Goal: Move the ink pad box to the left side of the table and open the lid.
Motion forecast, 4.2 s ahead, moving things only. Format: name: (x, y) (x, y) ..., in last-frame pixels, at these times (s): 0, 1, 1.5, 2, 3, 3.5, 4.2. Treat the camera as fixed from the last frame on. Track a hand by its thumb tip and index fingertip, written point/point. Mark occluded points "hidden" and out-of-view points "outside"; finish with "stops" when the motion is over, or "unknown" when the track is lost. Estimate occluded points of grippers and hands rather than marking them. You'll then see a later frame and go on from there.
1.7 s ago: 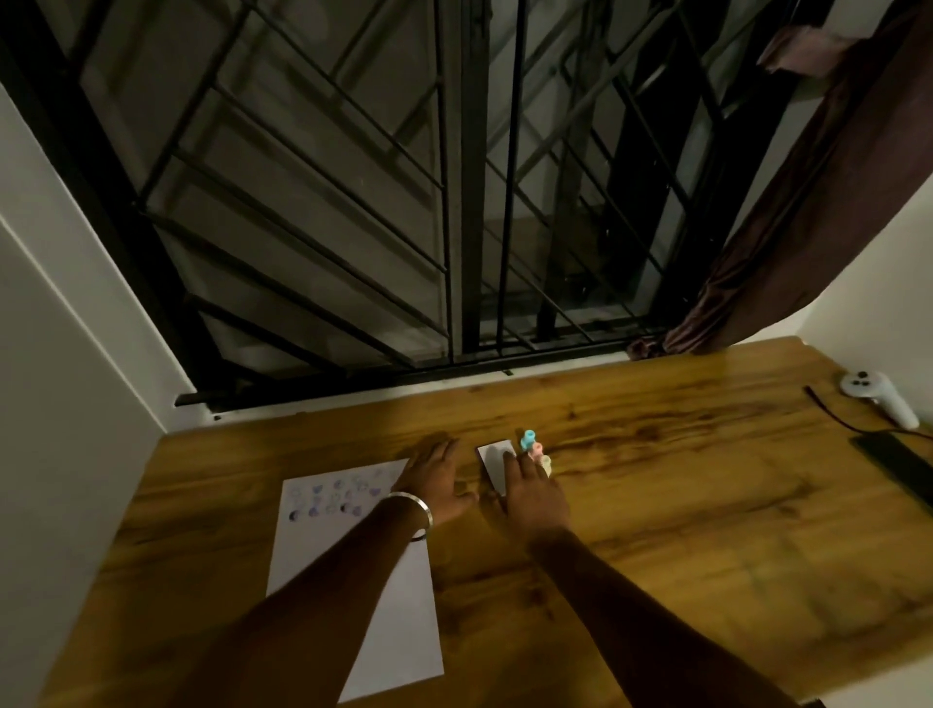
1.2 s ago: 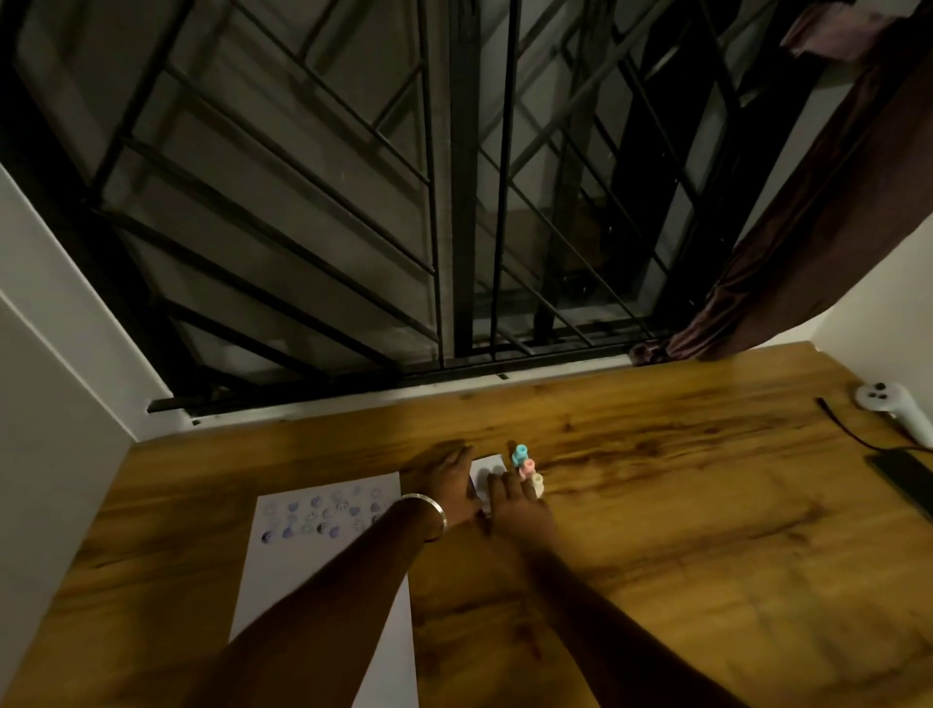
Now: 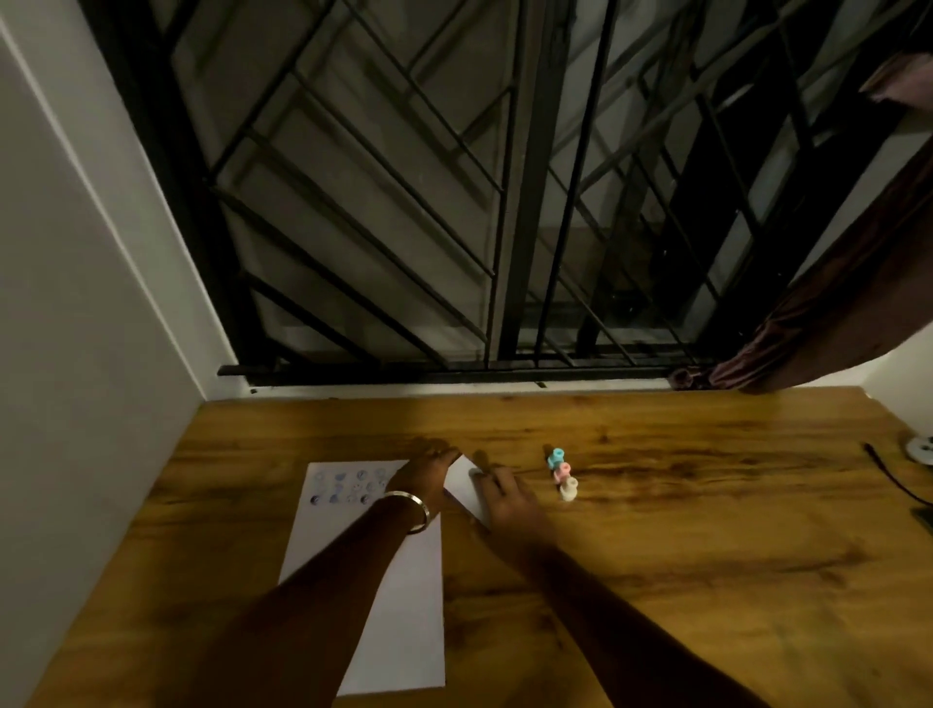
ink pad box with white lid: (466, 486) (108, 648) (87, 687) (90, 680) (95, 665) stops
left hand: (465, 499)/(458, 452) (127, 647)/(111, 596) (114, 707)/(81, 637) (79, 656)/(69, 630) (53, 650)/(55, 625) (57, 658)/(50, 627) (67, 660)/(53, 630)
right hand: (469, 515)/(473, 466) (159, 648)/(139, 577) (121, 703)/(110, 611) (140, 615)/(155, 628) (168, 593)/(170, 582) (168, 596)/(170, 589) (172, 593)/(178, 592)

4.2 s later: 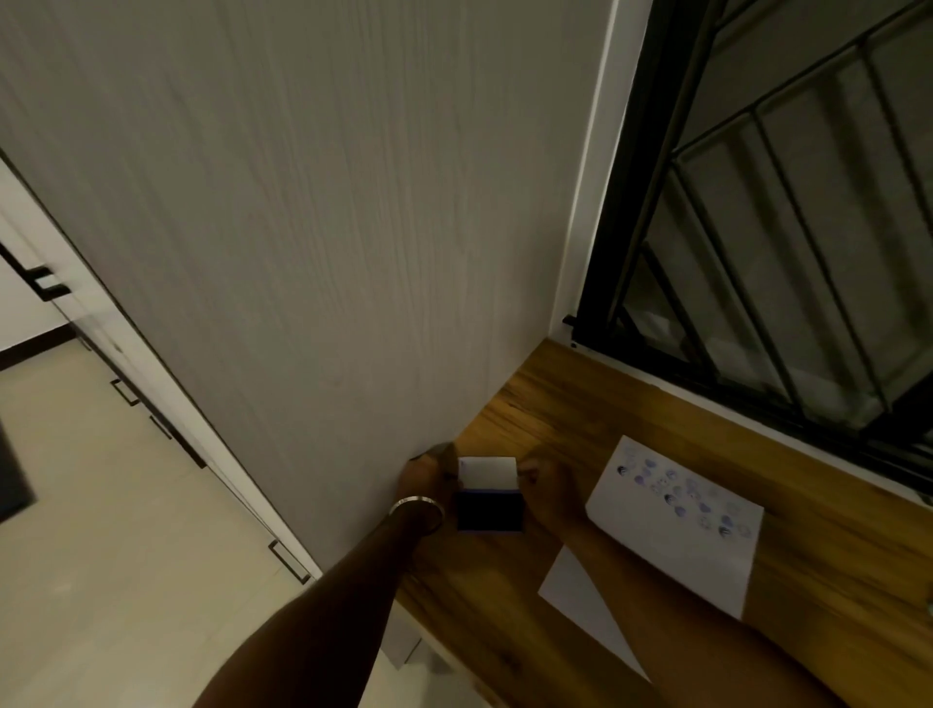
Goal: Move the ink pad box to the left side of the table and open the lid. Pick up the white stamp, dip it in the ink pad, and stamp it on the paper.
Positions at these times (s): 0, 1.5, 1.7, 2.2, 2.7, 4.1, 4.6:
white stamp: hidden hidden hidden outside (811, 570) (469, 498) (469, 498)
left hand: (458, 474)/(452, 449) (799, 568)/(802, 544) (843, 598)/(845, 573) (825, 597)/(825, 571) (775, 567)/(762, 555) (461, 468)/(452, 456) (464, 463)/(452, 455)
right hand: (520, 474)/(520, 475) (924, 650)/(920, 634) outside (911, 634)/(909, 632) (775, 548)/(768, 548) (477, 490)/(477, 492) (474, 493)/(474, 494)

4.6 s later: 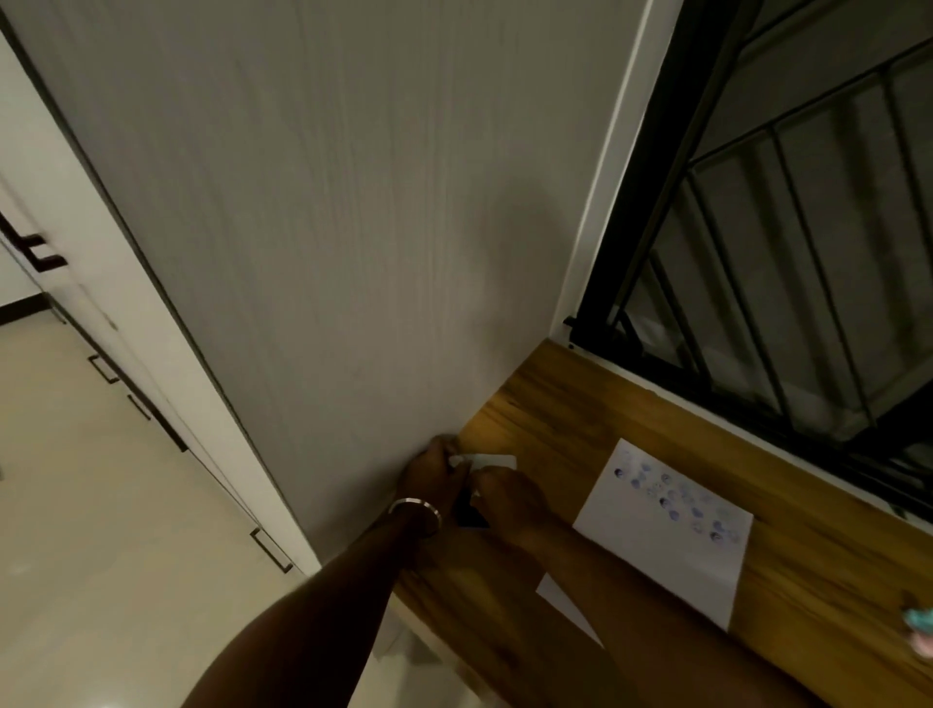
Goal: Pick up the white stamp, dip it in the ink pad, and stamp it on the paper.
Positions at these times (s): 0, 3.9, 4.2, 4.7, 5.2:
white stamp: (477, 495) (692, 548) (709, 551) (786, 583) (799, 580)
left hand: (466, 458)/(454, 449) (701, 503)/(700, 532) (724, 513)/(724, 542) (731, 547)/(719, 553) (723, 556)/(724, 524)
right hand: (476, 488)/(475, 489) (700, 544)/(696, 528) (711, 554)/(708, 532) (793, 593)/(787, 573) (796, 585)/(797, 568)

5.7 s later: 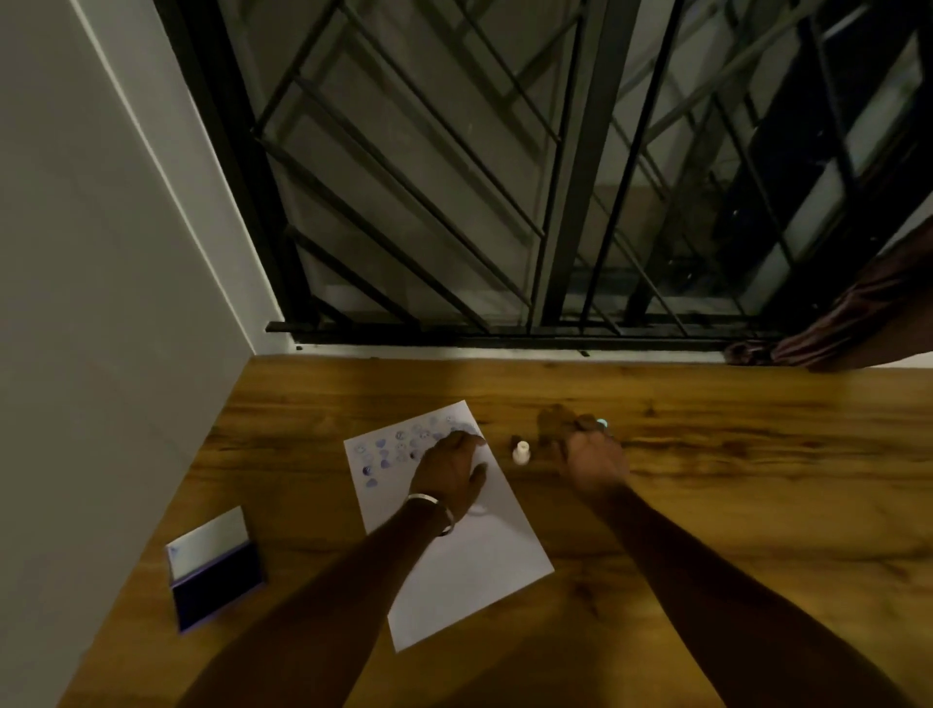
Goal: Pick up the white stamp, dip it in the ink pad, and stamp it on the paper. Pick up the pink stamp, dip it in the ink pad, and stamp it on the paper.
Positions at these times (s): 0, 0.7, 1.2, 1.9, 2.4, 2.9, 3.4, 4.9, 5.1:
pink stamp: (591, 445) (563, 442) (422, 450) (215, 573) (220, 585) (281, 512) (385, 472) (368, 485) (396, 490)
left hand: (484, 462)/(481, 436) (490, 444)/(490, 452) (408, 442)/(420, 455) (149, 499)/(165, 530) (167, 498)/(184, 529) (201, 488)/(209, 503) (367, 497)/(354, 474) (363, 445)/(386, 470) (389, 445)/(412, 470)
right hand: (556, 442)/(560, 438) (559, 441)/(557, 439) (411, 447)/(415, 456) (217, 565)/(230, 574) (218, 573)/(231, 572) (275, 513)/(281, 527) (386, 473)/(389, 469) (368, 483)/(368, 485) (397, 488)/(397, 488)

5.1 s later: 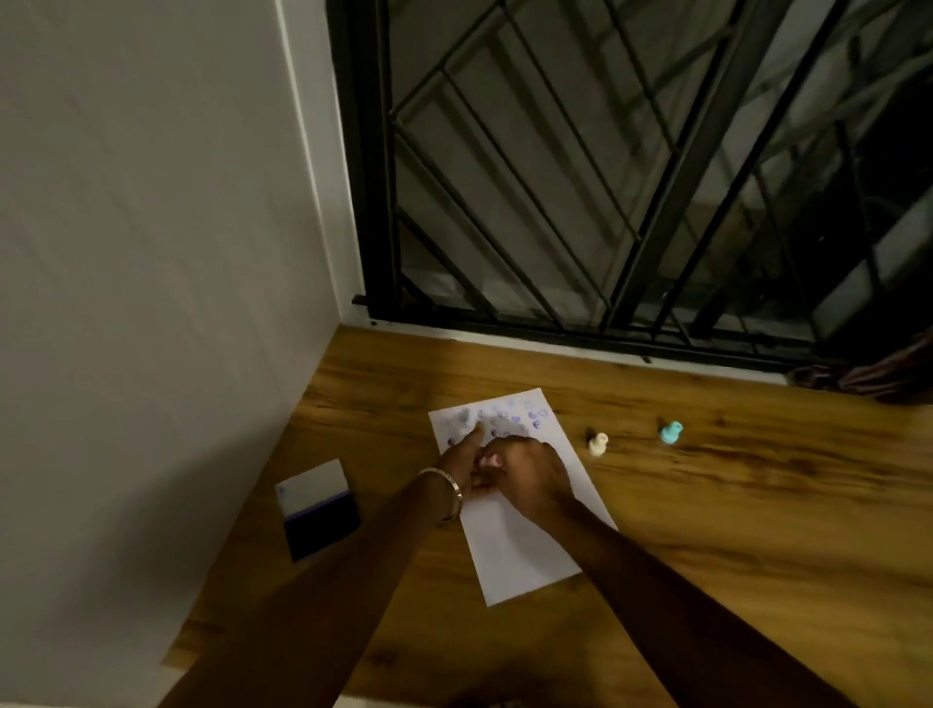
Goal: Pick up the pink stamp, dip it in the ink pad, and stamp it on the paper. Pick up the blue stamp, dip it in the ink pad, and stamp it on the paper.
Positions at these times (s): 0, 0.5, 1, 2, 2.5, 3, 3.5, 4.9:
pink stamp: (493, 461) (536, 475) (574, 477) (622, 466) (614, 463) stops
blue stamp: (671, 432) (671, 432) (671, 432) (671, 432) (671, 432) (654, 427) (489, 428) (341, 488)
left hand: (487, 419)/(500, 446) (538, 436)/(551, 464) (564, 433)/(590, 471) (534, 434)/(545, 457) (523, 421)/(536, 444) (520, 424)/(527, 439) (469, 420)/(488, 439) (294, 460)/(297, 466)
right hand: (494, 459)/(491, 460) (535, 479)/(536, 464) (567, 481)/(562, 476) (613, 466)/(619, 454) (645, 438)/(653, 430) (650, 436)/(657, 426) (483, 431)/(479, 429) (326, 500)/(330, 486)

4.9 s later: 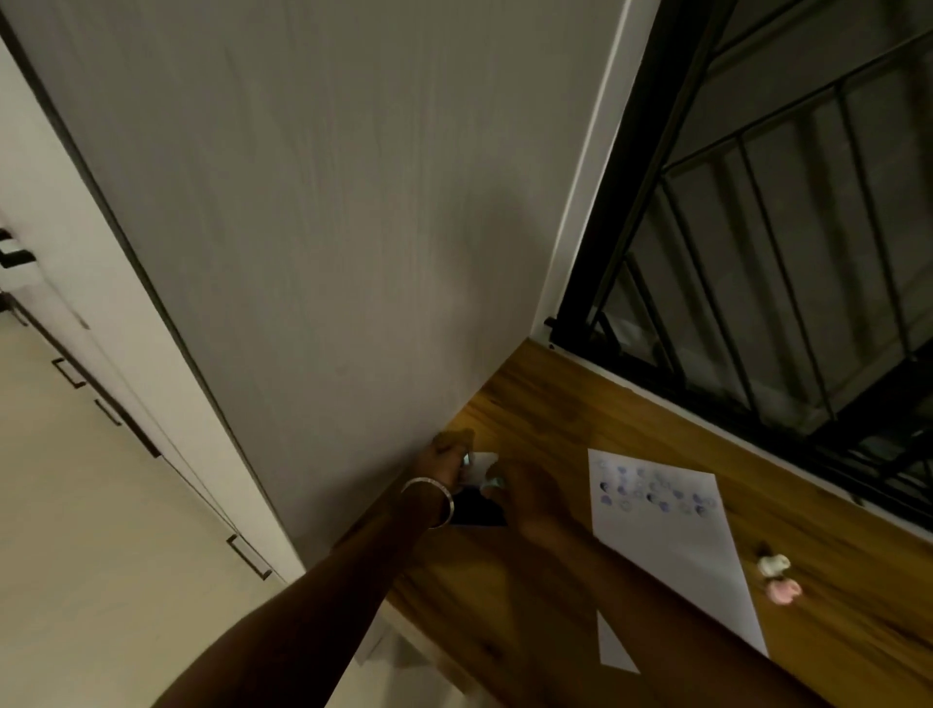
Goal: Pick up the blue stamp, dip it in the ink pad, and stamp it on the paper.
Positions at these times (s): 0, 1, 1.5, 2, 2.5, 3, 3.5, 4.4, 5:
blue stamp: (496, 482) (637, 501) (674, 516) (646, 507) (649, 511) (644, 518) (676, 501) (661, 568) (738, 605)
white paper sheet with stamp marks: (671, 558) (671, 558) (671, 558) (671, 558) (671, 558) (659, 578) (660, 566) stops
small blue stamp cap: (468, 458) (563, 474) (608, 483) (596, 482) (594, 485) (591, 491) hidden hidden hidden
left hand: (473, 440)/(474, 446) (563, 465)/(575, 478) (615, 473)/(626, 482) (618, 481)/(614, 489) (617, 490)/(613, 492) (615, 486)/(607, 503) (606, 492)/(613, 500) (675, 534)/(666, 553) (684, 534)/(690, 555)
right hand: (486, 486)/(489, 475) (635, 508)/(632, 494) (681, 510)/(686, 495) (648, 502)/(649, 487) (649, 505)/(651, 489) (644, 510)/(647, 497) (675, 499)/(677, 498) (666, 566)/(665, 548) (731, 598)/(741, 582)

